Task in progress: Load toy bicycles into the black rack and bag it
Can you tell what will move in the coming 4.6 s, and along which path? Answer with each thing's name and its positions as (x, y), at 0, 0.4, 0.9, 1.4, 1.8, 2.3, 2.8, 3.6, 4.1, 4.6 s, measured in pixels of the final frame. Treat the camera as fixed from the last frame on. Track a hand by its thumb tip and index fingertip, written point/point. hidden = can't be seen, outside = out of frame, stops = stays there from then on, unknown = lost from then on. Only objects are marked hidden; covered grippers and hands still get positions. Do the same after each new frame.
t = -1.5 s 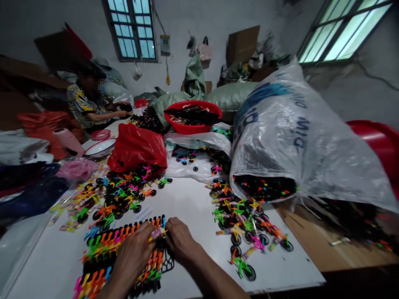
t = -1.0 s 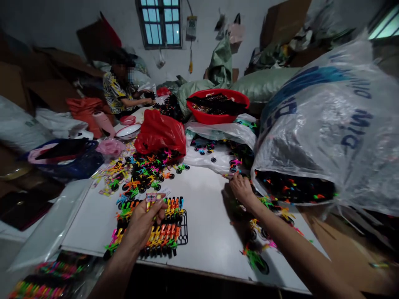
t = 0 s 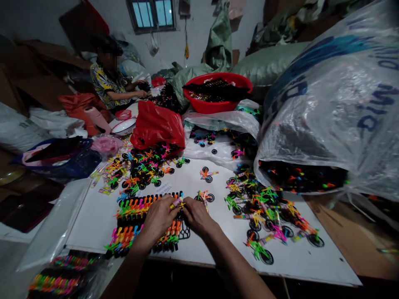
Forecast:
small pink and yellow packet: (176, 203) (176, 200) (165, 201) (177, 232) (184, 233) (183, 241) (185, 249) (188, 211) (180, 207) (188, 231)
left hand: (179, 204)/(177, 209) (180, 201)/(176, 205) (173, 201)/(172, 199) (169, 235)/(181, 225) (174, 235)/(182, 229) (173, 243)/(183, 238) (173, 244)/(181, 238) (177, 210)/(186, 206) (178, 205)/(182, 201) (179, 228)/(193, 225)
right hand: (182, 207)/(181, 207) (192, 208)/(191, 204) unknown

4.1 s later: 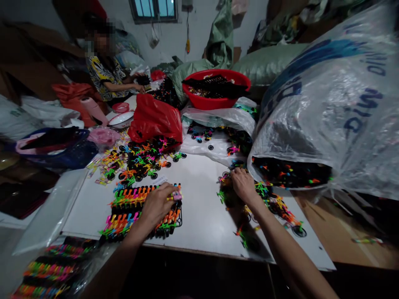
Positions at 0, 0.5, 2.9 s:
small pink and yellow packet: (176, 196) (183, 218) hidden
left hand: (174, 194)/(178, 191) (175, 215)/(188, 213) unknown
right hand: (236, 175)/(232, 177) (201, 197)/(203, 199) unknown

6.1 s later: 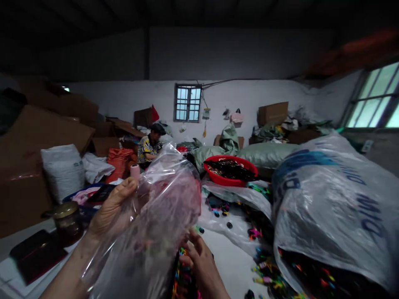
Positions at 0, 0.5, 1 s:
clear plastic bag: hidden (211, 241) (165, 230)
right hand: (187, 243)/(187, 229) (261, 244)/(255, 257) (236, 236)/(233, 230)

